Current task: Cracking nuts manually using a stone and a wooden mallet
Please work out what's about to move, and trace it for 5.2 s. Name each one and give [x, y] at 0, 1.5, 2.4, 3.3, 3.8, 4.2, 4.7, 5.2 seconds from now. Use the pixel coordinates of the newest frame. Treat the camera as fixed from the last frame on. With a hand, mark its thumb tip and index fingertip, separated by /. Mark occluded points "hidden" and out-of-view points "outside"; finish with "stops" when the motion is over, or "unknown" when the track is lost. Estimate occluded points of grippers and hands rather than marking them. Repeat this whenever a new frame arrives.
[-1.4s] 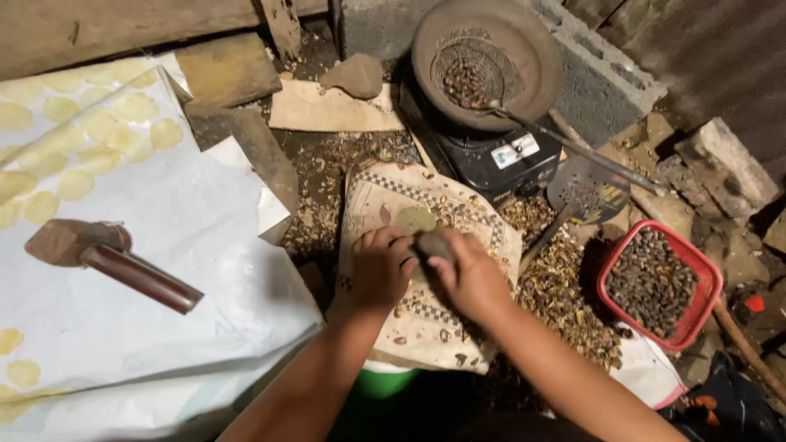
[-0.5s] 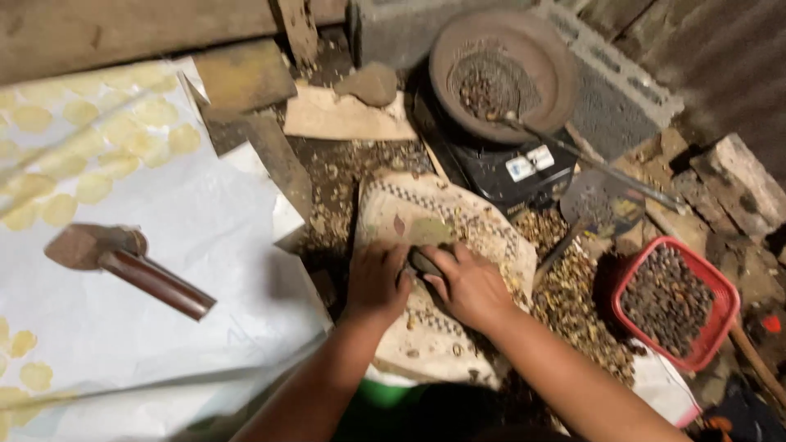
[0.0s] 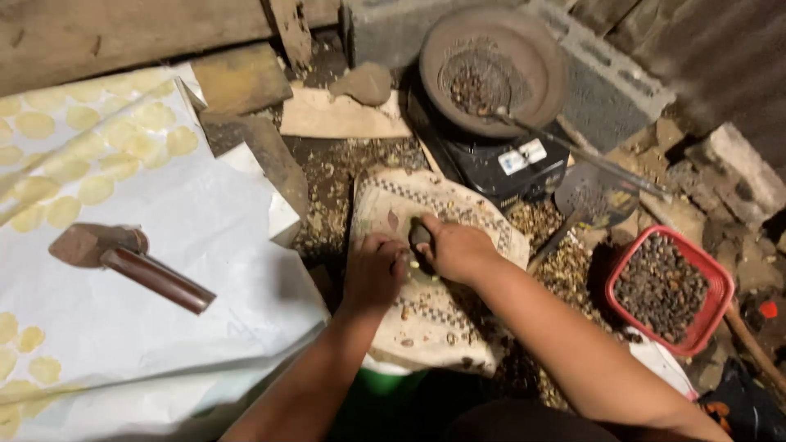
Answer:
rounded grey stone: [421, 236] [418, 256] [431, 248] [426, 236] [429, 231] [424, 239] [423, 233] [420, 230]
left hand: [405, 257]/[404, 251] [411, 261]/[399, 241] [412, 253]/[404, 246] [410, 255]/[406, 241] [397, 251]/[396, 244] [406, 243]/[403, 239] [395, 254]/[396, 247] [393, 245]/[392, 238]
right hand: [424, 249]/[425, 224] [425, 273]/[421, 246] [437, 270]/[435, 241] [432, 253]/[435, 227] [427, 246]/[432, 223] [433, 260]/[427, 233] [425, 247]/[430, 224] [425, 244]/[430, 220]

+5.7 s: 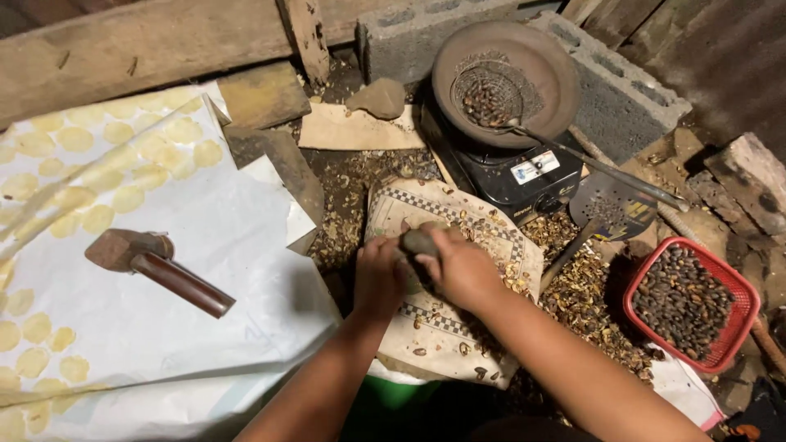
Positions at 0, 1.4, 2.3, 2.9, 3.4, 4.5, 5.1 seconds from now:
rounded grey stone: [419, 243] [474, 247] [444, 231] [487, 243] stops
left hand: [406, 261]/[401, 245] [434, 249]/[438, 223] [408, 263]/[406, 235] [419, 283]/[426, 264] [424, 287]/[430, 293] [340, 244]/[340, 239] [368, 232]/[368, 238]
right hand: [423, 260]/[427, 234] [473, 263]/[480, 235] [441, 247]/[453, 227] [449, 245]/[450, 238] [441, 291]/[444, 298] [508, 293]/[508, 290] [503, 292]/[506, 287]

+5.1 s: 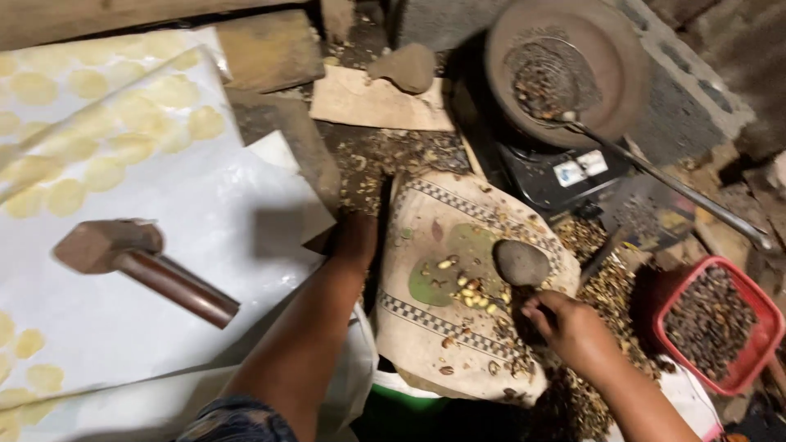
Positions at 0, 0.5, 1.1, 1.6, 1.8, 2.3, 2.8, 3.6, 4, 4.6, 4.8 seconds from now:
left hand: [378, 225]/[376, 230] [369, 228]/[369, 229] [369, 242]/[373, 241] [350, 216]/[351, 222] [382, 232]/[385, 240] [449, 298]/[455, 301] [435, 304]/[445, 297] [472, 313]/[469, 302] [470, 322]/[471, 310] [461, 311]/[450, 305] [453, 301]/[447, 314]
right hand: [531, 317]/[534, 310] [493, 321]/[496, 310] [504, 313]/[506, 305] [516, 298]/[512, 293] [497, 302]/[493, 295] [500, 304]/[487, 301] [494, 286]/[486, 270] [484, 306]/[479, 305] [477, 299]/[470, 301] [518, 288]/[513, 280] [490, 309]/[492, 301]

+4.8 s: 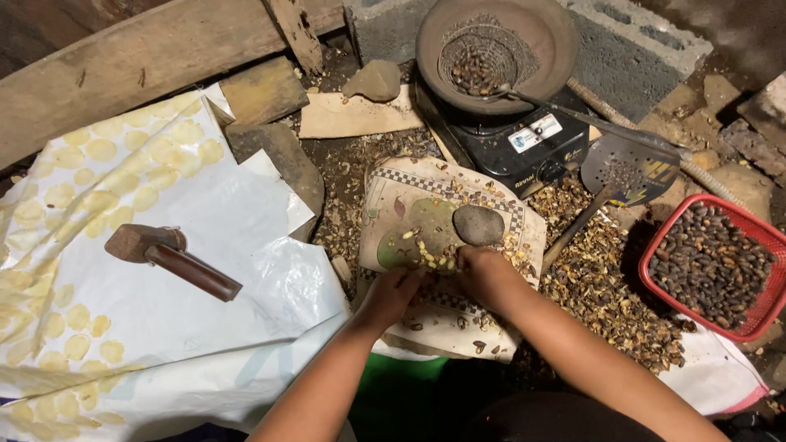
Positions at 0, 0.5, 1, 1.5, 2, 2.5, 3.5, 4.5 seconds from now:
handful of pale yellow nut kernels: [432, 258] [427, 262] [364, 287] hidden hidden hidden [413, 277] [95, 201]
left hand: [420, 271]/[421, 285] [388, 244]/[403, 258] [365, 257]/[368, 266] [369, 242]/[369, 248] [415, 238]/[416, 236] [410, 237]/[409, 255] [414, 247]/[424, 247] [69, 186]/[105, 179]
right hand: [463, 276]/[466, 270] [447, 271]/[447, 265] [429, 252]/[430, 248] [445, 273]/[442, 262] [435, 268]/[429, 262] [435, 275]/[438, 266] [526, 332]/[524, 327] [277, 263]/[279, 240]

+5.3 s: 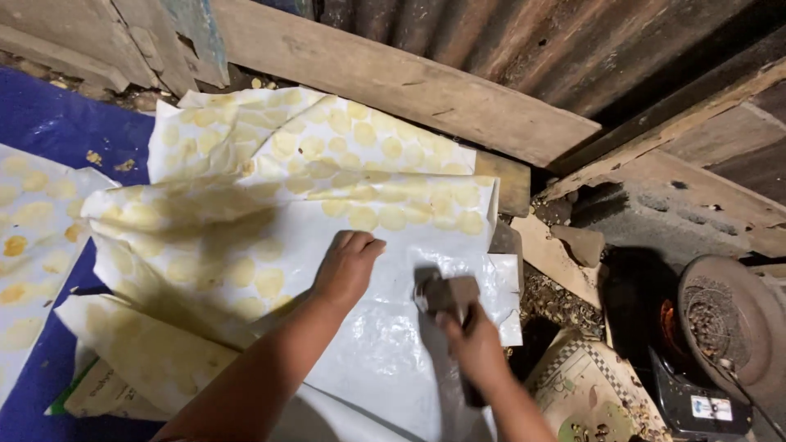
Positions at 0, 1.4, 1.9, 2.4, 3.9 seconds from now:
brown wooden-handled mallet: [456, 313] [438, 254] [432, 251] [435, 237] [436, 236]
left hand: [381, 252]/[383, 246] [388, 250]/[385, 246] [378, 256]/[380, 248] [381, 253]/[376, 249] [349, 263]/[348, 248]
right hand: [433, 316]/[456, 318] [424, 264]/[445, 263] [427, 253]/[446, 255] [427, 244]/[447, 245] [418, 255]/[444, 247]

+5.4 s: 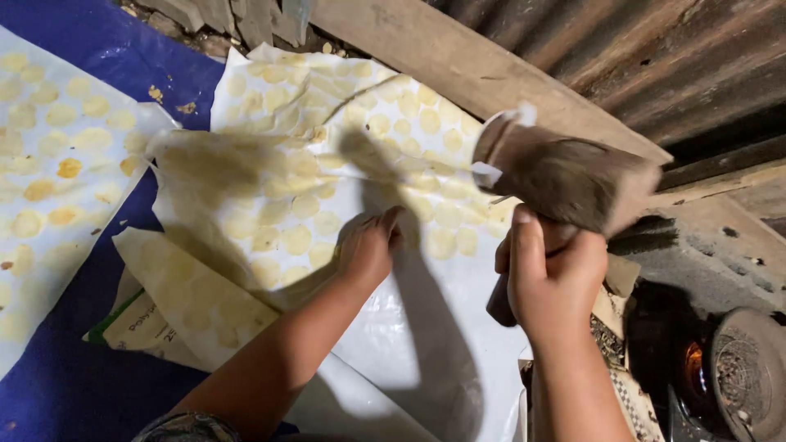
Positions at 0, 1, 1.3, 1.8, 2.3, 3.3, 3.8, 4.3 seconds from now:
brown wooden-handled mallet: [553, 204] [516, 190] [405, 221] [517, 154] [499, 170] [404, 215] [470, 248] [486, 226]
left hand: [395, 235]/[397, 212] [379, 220]/[378, 214] [363, 227]/[363, 218] [375, 222]/[371, 210] [381, 213]/[385, 207] [353, 243]/[359, 239] [378, 252]/[376, 233] [376, 256]/[377, 238]
right hand: [515, 220]/[515, 233] [488, 205]/[503, 215] [407, 235]/[420, 239] [476, 171]/[498, 188] [465, 191]/[468, 211] [399, 228]/[422, 221] [448, 270]/[448, 270] [460, 241]/[467, 266]

